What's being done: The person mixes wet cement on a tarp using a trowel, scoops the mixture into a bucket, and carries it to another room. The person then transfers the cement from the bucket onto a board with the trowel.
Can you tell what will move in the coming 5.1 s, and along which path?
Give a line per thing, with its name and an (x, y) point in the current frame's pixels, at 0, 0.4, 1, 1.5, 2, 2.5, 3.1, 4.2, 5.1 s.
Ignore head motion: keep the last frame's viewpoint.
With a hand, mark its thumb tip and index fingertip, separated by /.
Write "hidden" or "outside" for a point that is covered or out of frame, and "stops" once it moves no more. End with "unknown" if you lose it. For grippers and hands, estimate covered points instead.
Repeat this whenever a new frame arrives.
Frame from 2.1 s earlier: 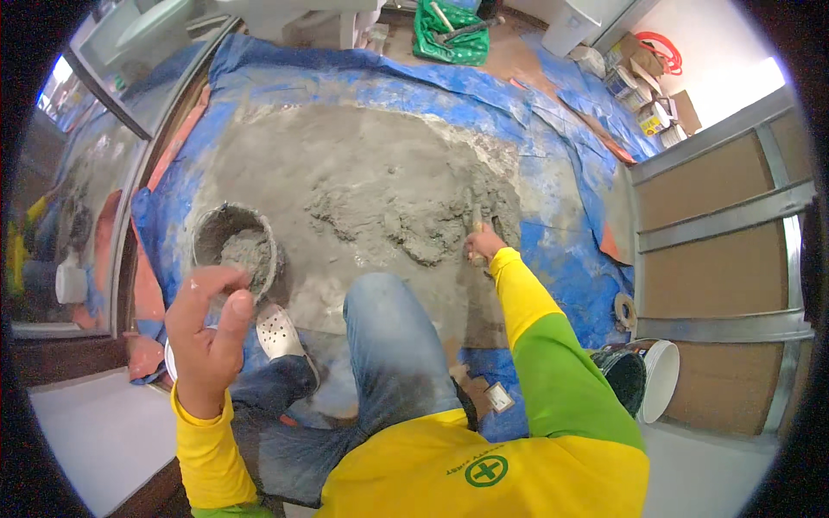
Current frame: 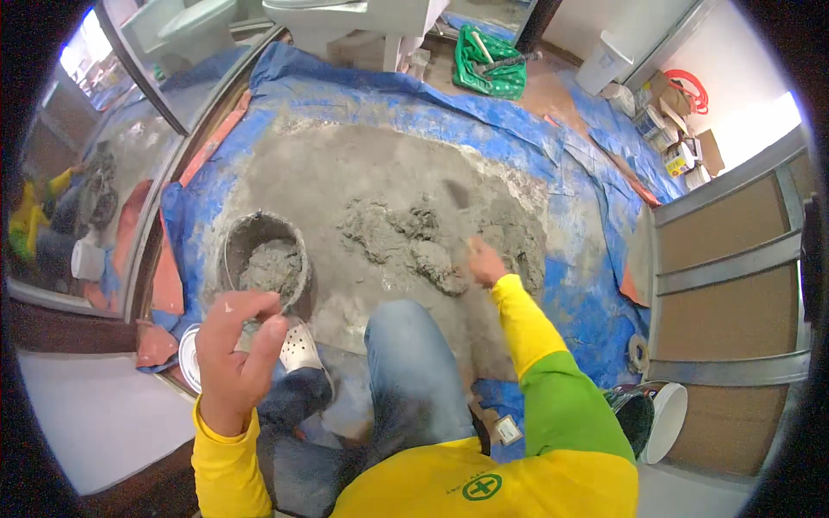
wooden-handled trowel: (464, 218) (509, 218) (425, 229) (556, 248) (442, 254) (546, 290) (466, 278) (492, 279) (482, 249)
left hand: (277, 323)/(268, 300) (272, 337)/(262, 319) (345, 296)/(335, 277) (325, 314)/(316, 294) (347, 293)/(340, 274) (341, 301)/(332, 282) (503, 469)/(517, 435) (325, 343)/(320, 275) (274, 324)/(266, 271)
right hand: (464, 252)/(470, 233) (490, 230)/(487, 236) (429, 278)/(439, 250) (545, 259)/(543, 257) (445, 293)/(453, 270) (537, 314)/(537, 314) (464, 320)/(473, 299) (485, 318)/(493, 302) (488, 263)/(488, 261)

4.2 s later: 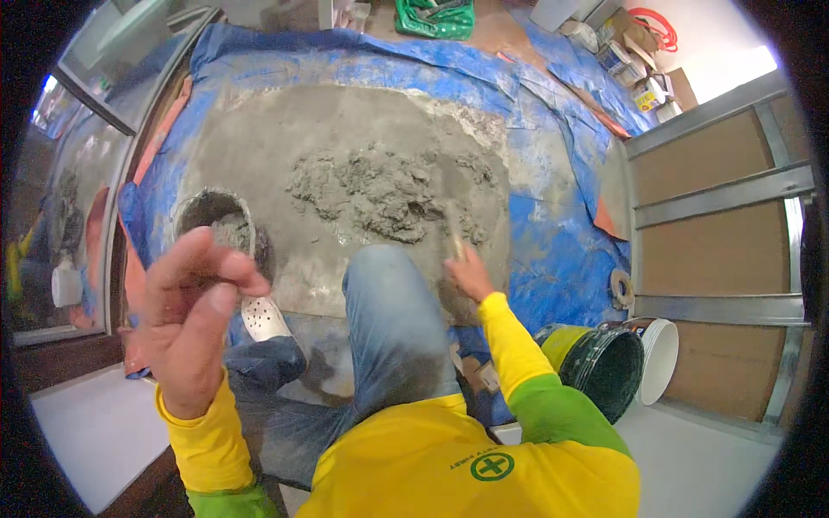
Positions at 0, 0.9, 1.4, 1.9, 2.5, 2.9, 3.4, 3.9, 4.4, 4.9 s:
wooden-handled trowel: (452, 220) (440, 191) (408, 207) (482, 277) (399, 195) (458, 262) (446, 217) (381, 201) (500, 304) (418, 236)
left hand: (221, 298)/(205, 225) (186, 288)/(173, 236) (251, 221)/(249, 174) (206, 251)/(197, 201) (232, 245)/(226, 195) (205, 262)/(197, 214) (200, 272)/(189, 225) (236, 259)/(226, 205) (210, 251)/(204, 204) (239, 238)/(233, 192)
right hand: (449, 262)/(457, 244) (447, 204)/(448, 203) (430, 249)/(431, 226) (478, 306)/(476, 310) (411, 245)/(420, 217) (461, 289)/(463, 279) (449, 228)/(439, 243) (403, 241)/(409, 219) (501, 333)/(491, 339) (430, 251)/(424, 261)

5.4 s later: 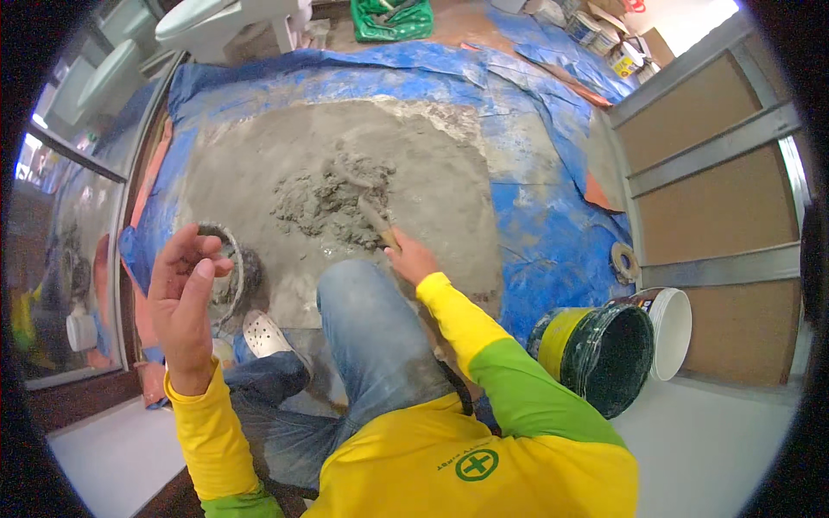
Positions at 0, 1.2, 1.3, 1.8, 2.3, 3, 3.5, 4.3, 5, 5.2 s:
wooden-handled trowel: (369, 211) (421, 146) (415, 160) (381, 199) (451, 134) (381, 159) (402, 126) (340, 183) (407, 254) (427, 260)
left hand: (203, 268)/(194, 227) (169, 331)/(154, 297) (174, 327)/(158, 290) (202, 293)/(194, 255) (281, 448)/(282, 423) outside (207, 458)/(225, 436) (167, 516)/(221, 504) outside outside
right hand: (390, 246)/(398, 226) (427, 151)/(433, 165) (422, 167)/(434, 165) (420, 219)/(417, 202) (449, 152)/(460, 155) (419, 182)/(422, 165) (409, 144)/(418, 141) (398, 191)/(380, 173) (441, 292)/(444, 272) (461, 294)/(463, 279)

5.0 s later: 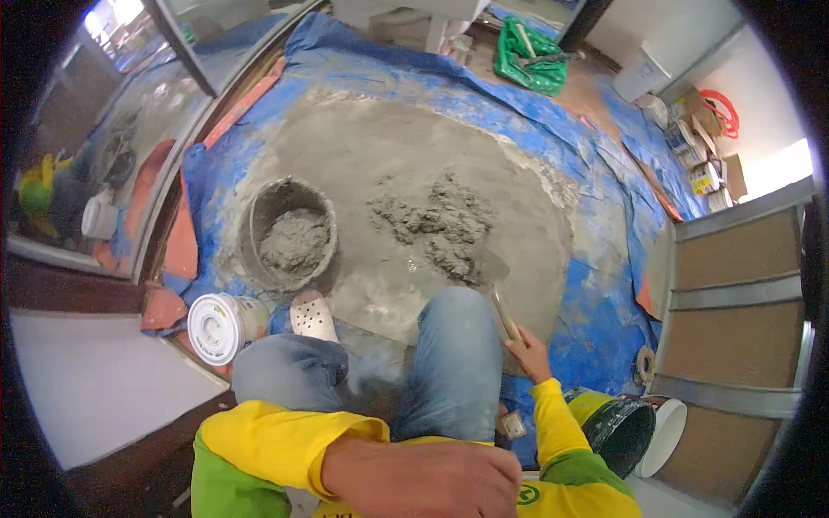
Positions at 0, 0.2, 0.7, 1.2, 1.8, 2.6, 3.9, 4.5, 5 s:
wooden-handled trowel: (497, 298) (508, 309) (413, 286) (427, 267) (448, 238) hidden hidden hidden hidden
black cement bucket with wire handle: (288, 234) (288, 234) (288, 234) (288, 234) (271, 236) (315, 398) outside outside hidden
left hand: outside outside (548, 424)/(512, 410) (437, 195)/(435, 176) (286, 249)/(286, 254) (308, 379)/(316, 386) outside outside unknown
right hand: (511, 342)/(517, 324) (523, 349)/(527, 336) (468, 301)/(465, 301) (482, 270)/(462, 280) (517, 347)/(522, 361) (703, 357)/(697, 344) outside outside unknown

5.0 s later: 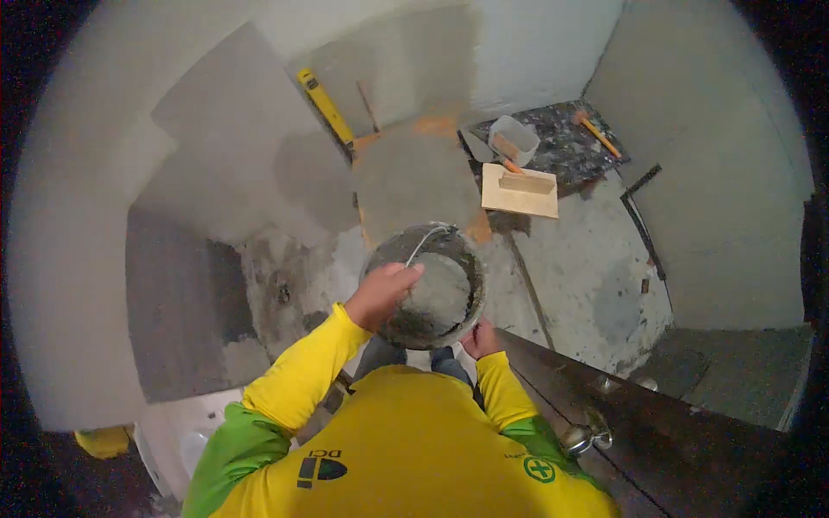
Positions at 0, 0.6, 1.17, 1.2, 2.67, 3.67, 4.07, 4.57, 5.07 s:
black cement bucket with wire handle: (424, 285) (437, 221) (419, 179) (414, 176) (420, 87) (413, 158) (393, 140) (341, 147) (365, 193)
left hand: (413, 267)/(417, 281) (450, 206)/(441, 213) (403, 166)/(399, 170) (393, 162)/(390, 166) (376, 139)/(382, 119) (372, 186)/(376, 180) (356, 115)/(365, 116) (339, 119)/(341, 120) (348, 142)/(349, 148)
right hand: (476, 306)/(463, 311) (476, 257)/(467, 258) (423, 170)/(435, 184) (411, 163)/(424, 177) (449, 59)/(466, 68) (437, 150)/(454, 153) (458, 243)/(469, 242) (419, 438)/(422, 438) (434, 428)/(429, 427)

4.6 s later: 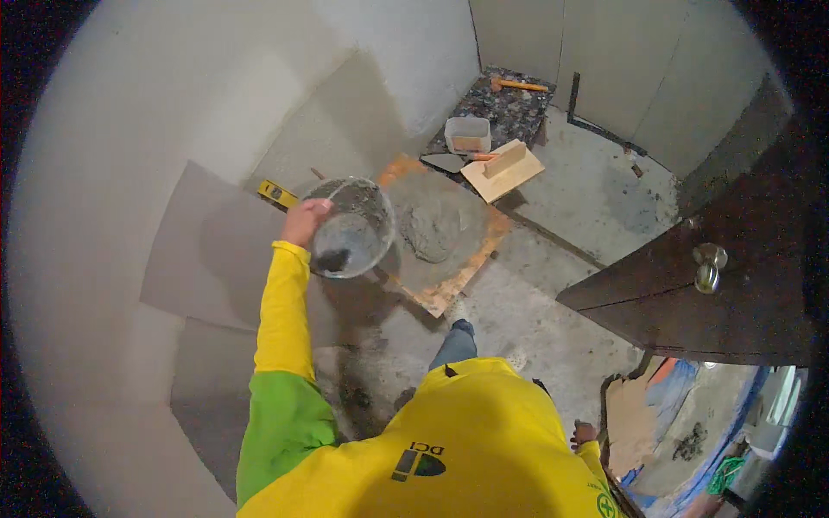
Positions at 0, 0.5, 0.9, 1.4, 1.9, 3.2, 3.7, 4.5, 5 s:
black cement bucket with wire handle: (347, 228) (391, 257) (386, 273) (382, 271) (391, 273) (395, 281) (400, 300) (385, 275) (391, 274)
orange-handled trowel: (459, 161) (459, 161) (459, 161) (459, 161) (460, 162) (460, 172) (424, 158) (417, 282) (424, 281)
left hand: (330, 204)/(330, 206) (347, 223)/(350, 228) (374, 257)/(378, 258) (379, 265)/(385, 270) (384, 286)/(389, 292) (372, 303)/(372, 307) (359, 322)/(362, 325) (372, 277)/(359, 282) (390, 271)/(377, 267)
right hand: (571, 428)/(573, 426) (579, 408)/(574, 411) (577, 393)/(579, 394) (561, 274)/(563, 276) (494, 152)/(498, 150) (482, 174)/(479, 169) (452, 154)/(445, 142) (446, 259)/(453, 258) (429, 276)/(441, 277)

